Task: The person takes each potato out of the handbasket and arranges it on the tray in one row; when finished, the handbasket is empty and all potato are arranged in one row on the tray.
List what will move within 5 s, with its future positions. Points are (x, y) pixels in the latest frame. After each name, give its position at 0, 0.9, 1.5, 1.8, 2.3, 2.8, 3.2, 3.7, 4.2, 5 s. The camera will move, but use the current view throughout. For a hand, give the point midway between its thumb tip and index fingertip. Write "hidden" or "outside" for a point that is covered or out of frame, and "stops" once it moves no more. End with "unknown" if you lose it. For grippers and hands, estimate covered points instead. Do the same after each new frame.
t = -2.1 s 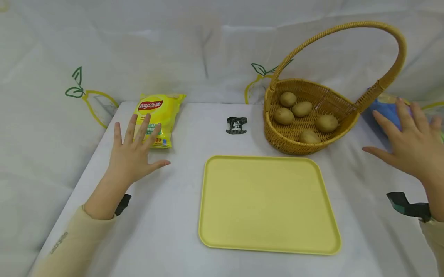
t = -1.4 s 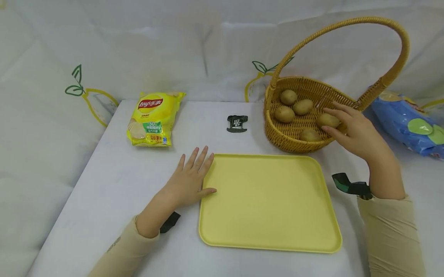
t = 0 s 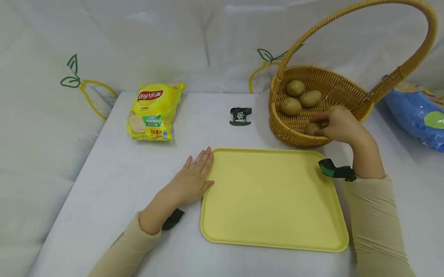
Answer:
brown potato: (314, 129) (312, 118) (304, 116) (278, 128) (243, 140) (229, 154) (222, 155) stops
right hand: (317, 126) (317, 114) (309, 112) (284, 126) (246, 140) (231, 149) (232, 152) (230, 156) (233, 153) (292, 125)

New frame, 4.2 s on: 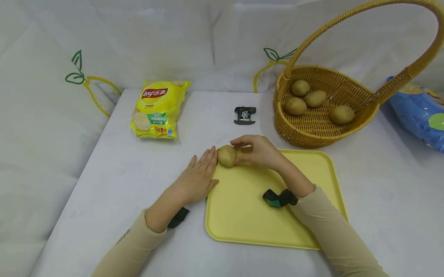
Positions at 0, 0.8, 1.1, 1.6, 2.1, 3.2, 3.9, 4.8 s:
brown potato: (341, 115) (341, 115) (341, 115) (341, 115) (340, 114) (333, 116) (324, 112) (300, 118)
right hand: (239, 152) (299, 125) (322, 116) (345, 108) (345, 110) (339, 113) (334, 112) (312, 118)

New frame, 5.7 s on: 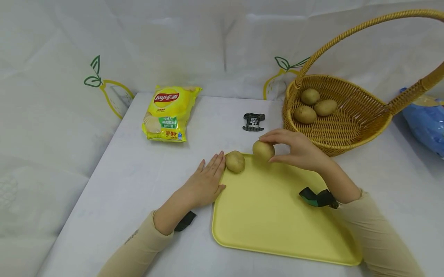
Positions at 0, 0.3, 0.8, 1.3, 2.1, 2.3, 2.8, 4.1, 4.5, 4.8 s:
brown potato: (263, 151) (258, 159) (254, 163) stops
brown potato: (305, 115) (305, 115) (305, 115) (305, 115) (305, 115) (305, 115) hidden (302, 117) (300, 124) (300, 123)
right hand: (271, 153) (264, 160) (261, 162) (263, 162) (269, 150) (280, 138) (303, 118) (313, 116) (307, 120) (307, 121)

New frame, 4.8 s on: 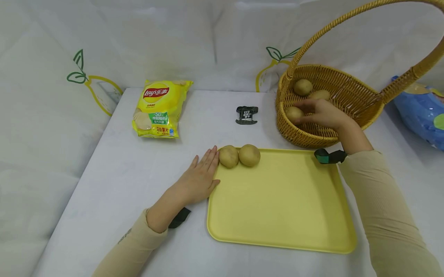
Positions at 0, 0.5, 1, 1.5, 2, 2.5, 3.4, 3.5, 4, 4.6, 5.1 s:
brown potato: (293, 115) (295, 109) (300, 108) (300, 121) (286, 152) (275, 157) stops
right hand: (300, 112) (302, 107) (310, 107) (309, 121) (296, 152) (283, 156) (286, 161) (284, 161) (282, 160) (285, 159) (303, 144)

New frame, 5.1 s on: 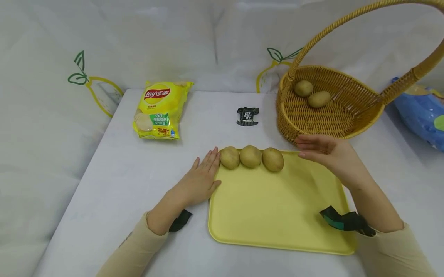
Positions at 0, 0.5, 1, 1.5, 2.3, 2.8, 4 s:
brown potato: (319, 99) (319, 99) (319, 99) (319, 99) (318, 99) (315, 100) (313, 92)
right hand: (305, 145) (327, 108) (338, 75) (334, 80) (324, 94) (321, 96) (320, 89)

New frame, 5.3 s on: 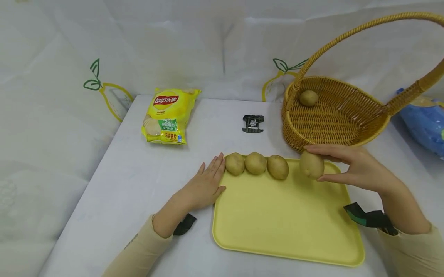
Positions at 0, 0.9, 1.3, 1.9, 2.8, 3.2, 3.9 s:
brown potato: (312, 164) (299, 169) stops
right hand: (321, 168) (305, 171) (307, 169) (303, 168) (316, 167) (334, 127) (327, 88)

